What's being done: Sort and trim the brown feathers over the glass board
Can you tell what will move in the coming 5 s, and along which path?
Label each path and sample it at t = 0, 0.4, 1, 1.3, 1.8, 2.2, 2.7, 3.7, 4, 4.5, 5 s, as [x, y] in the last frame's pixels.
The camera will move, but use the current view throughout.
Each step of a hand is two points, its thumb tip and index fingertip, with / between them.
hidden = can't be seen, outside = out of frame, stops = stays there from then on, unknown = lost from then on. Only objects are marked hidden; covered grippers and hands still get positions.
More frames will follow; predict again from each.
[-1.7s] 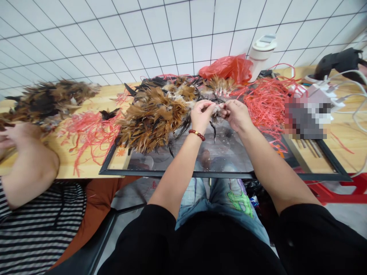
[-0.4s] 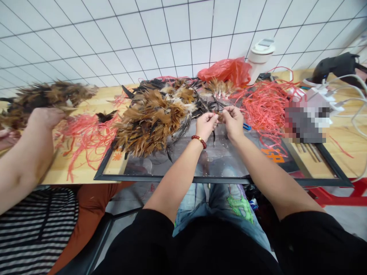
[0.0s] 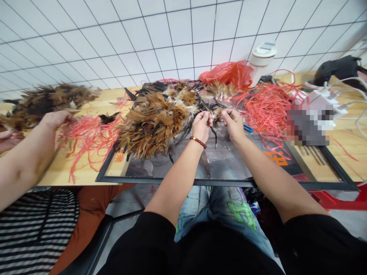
left hand: [210, 109]/[208, 115] [212, 112]/[211, 115] [214, 113]/[212, 115] [217, 117]/[214, 117] [219, 123]/[217, 124] [214, 116]/[210, 120] [215, 122]/[212, 124] [217, 120]/[211, 122] [221, 123]/[214, 124] [219, 112]/[211, 114] [217, 113]/[209, 115]
right hand: [222, 111]/[222, 114] [212, 119]/[215, 120] [218, 111]/[223, 116] [221, 111]/[223, 116] [214, 116]/[218, 119] [214, 116]/[215, 116] [217, 114]/[217, 119] [215, 115]/[217, 117] [214, 117]/[215, 118] [216, 106]/[219, 111] [211, 107]/[213, 109]

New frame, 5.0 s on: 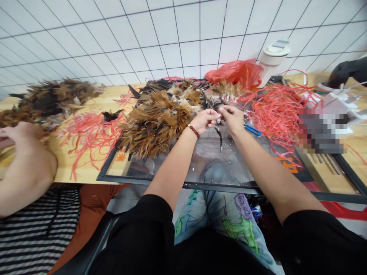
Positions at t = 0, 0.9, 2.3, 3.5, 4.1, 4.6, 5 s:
left hand: [224, 115]/[215, 116] [222, 117]/[215, 116] [212, 103]/[210, 103] [218, 110]/[212, 110] [220, 117]/[216, 115] [219, 119]/[216, 116] [216, 116]/[212, 112]
right hand: [218, 108]/[219, 110] [218, 108]/[220, 112] [236, 95]/[232, 97] [213, 116]/[217, 116] [215, 120]/[219, 113] [215, 116]/[219, 117] [216, 118]/[217, 118]

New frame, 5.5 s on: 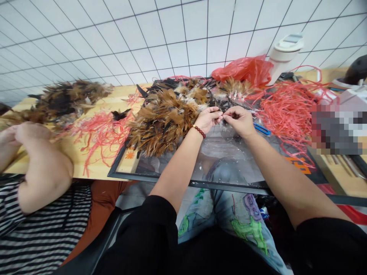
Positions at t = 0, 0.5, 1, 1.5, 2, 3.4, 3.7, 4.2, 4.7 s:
left hand: [223, 114]/[217, 109] [228, 117]/[225, 111] [228, 113]/[226, 114] [225, 111]/[223, 113] [226, 111]/[225, 111] [225, 114]/[223, 113] [226, 115]/[222, 114] [223, 113]/[217, 110] [221, 116]/[220, 111]
right hand: [222, 116]/[224, 117] [227, 113]/[228, 114] [226, 111]/[227, 112] [224, 113]/[226, 113] [225, 113]/[230, 109] [226, 110]/[229, 115] [226, 109]/[228, 115] [228, 109]/[229, 115] [225, 115]/[222, 115]

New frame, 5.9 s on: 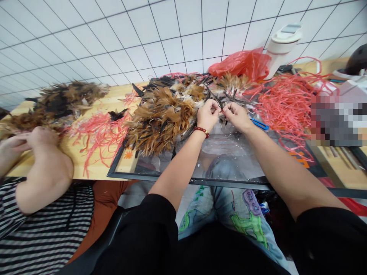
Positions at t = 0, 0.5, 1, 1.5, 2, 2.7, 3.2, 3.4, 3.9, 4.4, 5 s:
small bunch of brown feathers: [222, 114] [222, 114] [221, 114] [222, 114] [221, 109] [239, 89] [235, 89] [260, 81] [234, 80] stops
right hand: [220, 109]/[224, 112] [220, 112]/[222, 113] [223, 110]/[225, 112] [225, 110]/[226, 111] [224, 108]/[225, 107] [232, 97]/[231, 102] [232, 99]/[233, 104] [248, 91]/[244, 92] [239, 83]/[242, 83] unknown

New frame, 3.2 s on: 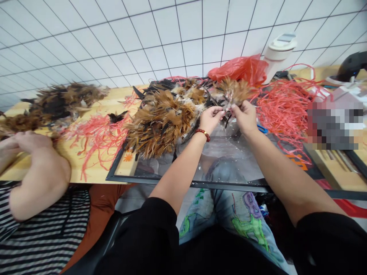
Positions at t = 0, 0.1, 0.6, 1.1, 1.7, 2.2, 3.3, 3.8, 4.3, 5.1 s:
small bunch of brown feathers: [236, 93] [259, 86] [234, 84] stops
bunch of long black feathers: hidden hidden hidden [217, 106] [215, 105] [226, 114] [229, 113] [229, 112] [215, 99] [210, 93]
left hand: [224, 112]/[225, 111] [222, 113]/[224, 112] [223, 116]/[225, 115] [219, 111]/[221, 106] [217, 110]/[218, 104] [223, 112]/[227, 115] [232, 116]/[229, 120] [231, 113]/[230, 115] [215, 97]/[217, 105] [214, 102]/[215, 101]
right hand: [232, 103]/[233, 108] [247, 95]/[244, 97] [238, 88]/[242, 87] unknown

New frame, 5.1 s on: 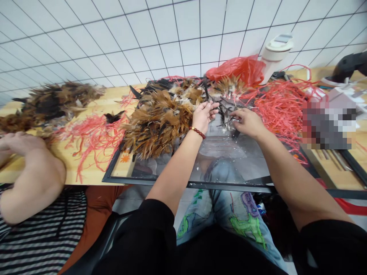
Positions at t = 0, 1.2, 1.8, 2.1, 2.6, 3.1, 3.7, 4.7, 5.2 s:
bunch of long black feathers: [208, 93] [230, 113] [233, 102] [238, 103] [235, 99] [213, 94] [228, 103] stops
left hand: [211, 102]/[213, 101] [234, 114]/[232, 117] [229, 114]/[229, 115] [235, 117]/[234, 122] [234, 116]/[231, 120] [218, 105]/[219, 108] [224, 114]/[225, 119] [228, 116]/[228, 120] [228, 116]/[227, 120]
right hand: [235, 121]/[230, 117] [249, 95]/[248, 94] [230, 106]/[235, 113] [234, 103]/[236, 110] [230, 108]/[236, 112] [226, 131]/[224, 131] [236, 111]/[232, 114] [231, 108]/[234, 113] [228, 110]/[233, 114]

